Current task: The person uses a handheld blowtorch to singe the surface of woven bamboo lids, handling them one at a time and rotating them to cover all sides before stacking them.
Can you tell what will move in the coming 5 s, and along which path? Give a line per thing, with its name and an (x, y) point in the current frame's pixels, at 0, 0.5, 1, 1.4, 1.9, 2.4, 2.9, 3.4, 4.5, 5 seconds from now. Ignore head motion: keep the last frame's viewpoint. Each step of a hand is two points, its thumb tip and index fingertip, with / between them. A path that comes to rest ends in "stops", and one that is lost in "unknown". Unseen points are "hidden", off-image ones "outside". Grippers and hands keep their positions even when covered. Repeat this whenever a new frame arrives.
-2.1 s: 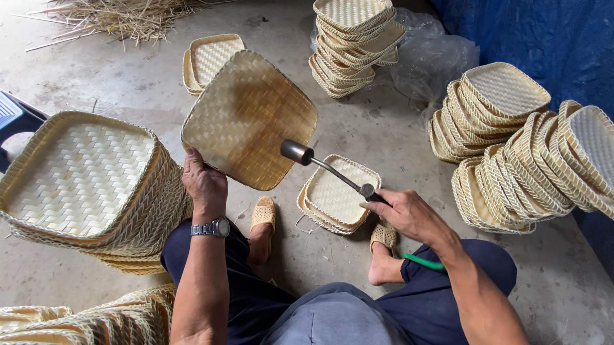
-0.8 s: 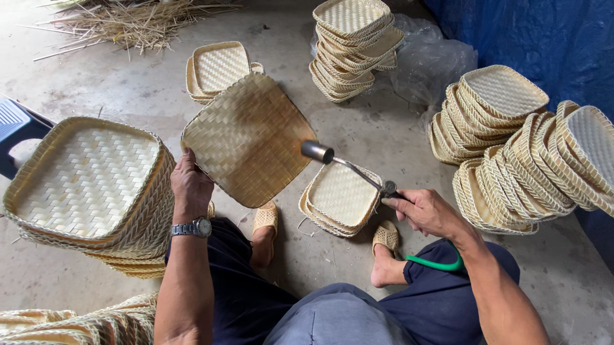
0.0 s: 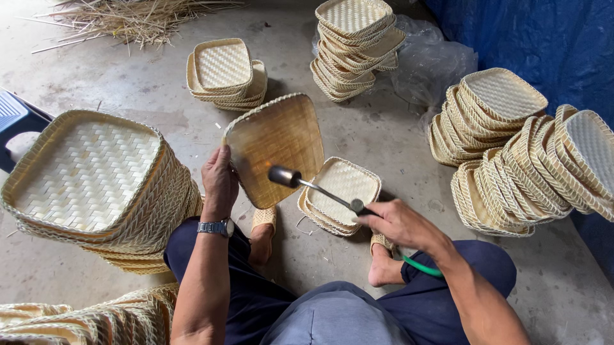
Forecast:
handheld gas blowtorch: (328, 195) (342, 153) (350, 182) (333, 182) (338, 180) (336, 195) (362, 171) (368, 164) (398, 141) (371, 146)
square woven bamboo lid: (274, 149) (285, 153) (261, 138) (266, 138) (262, 138) (251, 135) (260, 138) (261, 144) (155, 87) (73, 153)
left hand: (223, 146)/(234, 139) (241, 148)/(252, 142) (208, 155)/(214, 146) (211, 154)/(218, 146) (213, 157)/(217, 150) (201, 163)/(207, 152) (212, 157)/(217, 147) (289, 179)/(293, 173) (182, 170)/(189, 162) (135, 189)/(106, 176)
right hand: (364, 219)/(360, 217) (367, 188)/(372, 197) (380, 220)/(369, 214) (364, 212)/(359, 204) (365, 209)/(361, 203) (367, 225)/(362, 220) (382, 205)/(387, 218) (397, 203)/(403, 219) (412, 180)/(414, 198) (388, 183)/(394, 197)

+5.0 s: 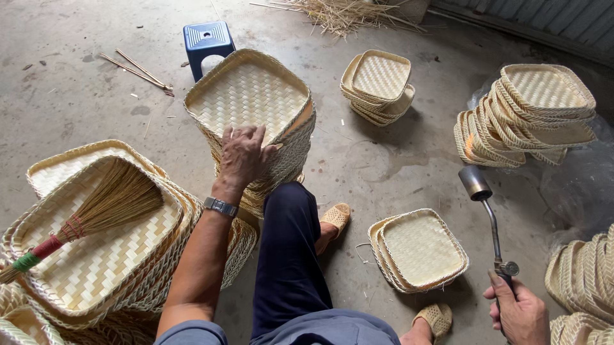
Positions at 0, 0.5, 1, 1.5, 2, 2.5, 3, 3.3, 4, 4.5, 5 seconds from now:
handheld gas blowtorch: (494, 230) (507, 232) (531, 238) (590, 241) (613, 222) outside hidden hidden hidden hidden outside
square woven bamboo lid: (248, 98) (257, 101) (246, 110) (246, 110) (246, 110) (246, 110) hidden hidden hidden hidden hidden
stack of woven bamboo lids: (378, 84) (378, 84) (378, 84) (378, 84) (378, 84) (378, 84) (378, 84) (426, 57) (418, 64) (403, 82) (405, 143)
left hand: (275, 146)/(263, 126) (259, 149)/(262, 152) (279, 155)/(276, 136) (354, 206)/(362, 188) (384, 186)/(385, 174) (395, 129)/(383, 131) (384, 120)/(370, 130) (378, 117)/(375, 125) (375, 120)/(373, 120) (364, 142)/(364, 134) (371, 194)/(371, 187)
right hand: (492, 278)/(490, 295) (504, 279)/(499, 299) (518, 284)/(505, 300) (551, 285)/(543, 298) (567, 259)/(563, 270) (567, 285)/(564, 295) (480, 243)/(478, 250) (462, 239)/(461, 245) (461, 239)/(459, 245) (494, 252)/(491, 259) (571, 285)/(562, 294)

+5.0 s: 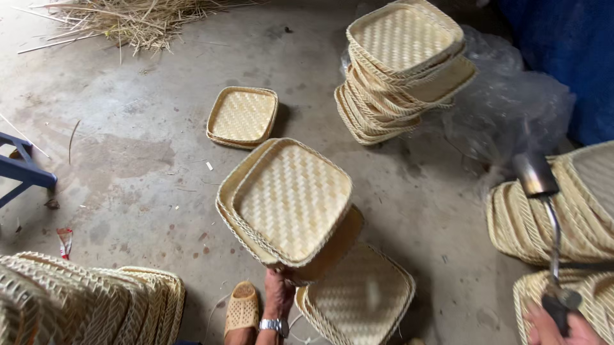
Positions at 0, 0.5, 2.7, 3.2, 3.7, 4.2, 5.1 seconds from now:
handheld gas blowtorch: (556, 240) (590, 271) hidden hidden (521, 207) (456, 213) (547, 334)
stack of woven bamboo lids: (288, 206) (359, 292) (374, 289) stops
square woven bamboo lid: (243, 115) (243, 115) (250, 130) (249, 129) (240, 141) (311, 251) (361, 326)
square woven bamboo lid: hidden hidden (257, 134) (257, 133) (251, 143) (325, 246) (375, 323)
left hand: (285, 266)/(282, 256) outside/(318, 326) (260, 159)/(247, 152) (250, 155)/(249, 155) (236, 174)/(231, 168) (290, 286)/(288, 274) (325, 336)/(316, 315)
right hand: (528, 304)/(523, 314) outside unknown

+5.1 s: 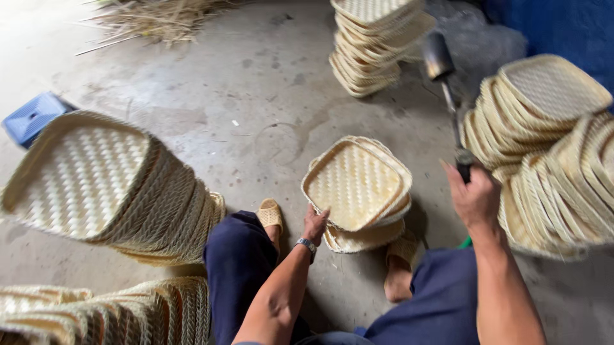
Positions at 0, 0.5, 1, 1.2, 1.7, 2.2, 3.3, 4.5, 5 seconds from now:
handheld gas blowtorch: (453, 113) hidden hidden hidden (381, 152) (325, 188) (354, 154) (369, 156) (370, 145)
square woven bamboo lid: (353, 184) (366, 185) (317, 105) (272, 81) (221, 93) (212, 93) (237, 108) (258, 135) (271, 144)
square woven bamboo lid: (364, 184) (370, 198) stops
left hand: (329, 207)/(322, 199) (333, 198)/(334, 200) (303, 153)/(296, 152) (258, 158)/(252, 147) (217, 157)/(213, 158) (213, 159)/(209, 166) (213, 158)/(213, 161) (211, 156)/(215, 151) (221, 156)/(226, 150)
right hand: (448, 166)/(462, 176) (456, 176)/(467, 182) unknown

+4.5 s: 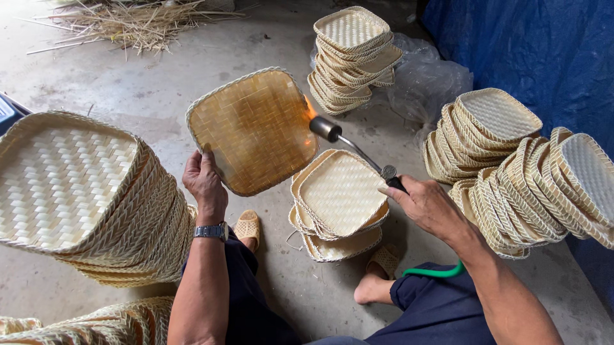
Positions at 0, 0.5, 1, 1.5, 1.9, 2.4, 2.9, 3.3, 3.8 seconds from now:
handheld gas blowtorch: (360, 151) (361, 141) (356, 138) (321, 151) (327, 106) (298, 119) (396, 79) (419, 85) (444, 95)
square woven bamboo lid: (252, 131) (264, 140) (273, 152) (278, 159) (301, 180) (310, 192) (336, 154) (350, 151) (330, 131)
left hand: (205, 149)/(208, 145) (215, 149)/(219, 145) (229, 150)/(228, 143) (238, 152)/(236, 144) (263, 160)/(261, 154) (287, 172)/(279, 148) (274, 178)/(280, 178) (277, 175)/(281, 177) (288, 166)/(290, 168)
right hand: (387, 192)/(400, 192) (386, 180)/(401, 181) (376, 175)/(390, 178) (358, 189)/(362, 187) (345, 170)/(363, 157) (328, 164)/(341, 151) (385, 139)/(402, 136) (399, 144)/(418, 146) (428, 140)/(432, 153)

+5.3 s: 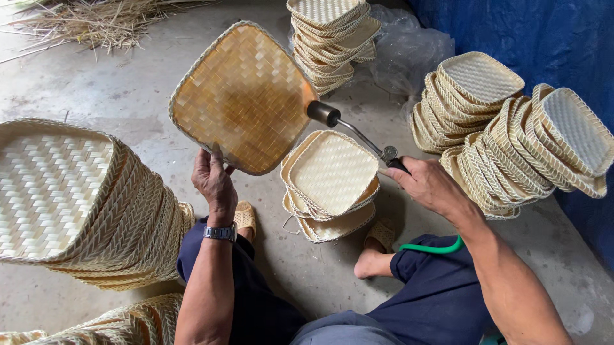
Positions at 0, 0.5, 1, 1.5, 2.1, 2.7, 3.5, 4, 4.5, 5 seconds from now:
handheld gas blowtorch: (362, 136) (367, 133) (356, 141) (338, 153) (314, 162) (359, 161) (354, 121) (354, 122) (373, 126) (360, 140)
square woven bamboo lid: (245, 98) (248, 107) (248, 111) (257, 114) (266, 126) (244, 124) (262, 136) (266, 144) (271, 149) (260, 137)
left hand: (215, 149)/(212, 138) (216, 149)/(217, 140) (217, 150)/(216, 139) (224, 154)/(225, 144) (217, 156)/(219, 145) (200, 156)/(199, 145) (213, 153)/(211, 141) (221, 153)/(218, 140) (222, 153)/(220, 141) (208, 153)/(209, 143)
right hand: (389, 171)/(403, 175) (391, 168)/(406, 175) (383, 173)/(394, 184) (363, 187)/(367, 195) (348, 197)/(350, 196) (389, 196)/(390, 199) (380, 157)/(387, 171) (380, 153)/(391, 170) (406, 150)/(426, 171) (399, 168)/(410, 185)

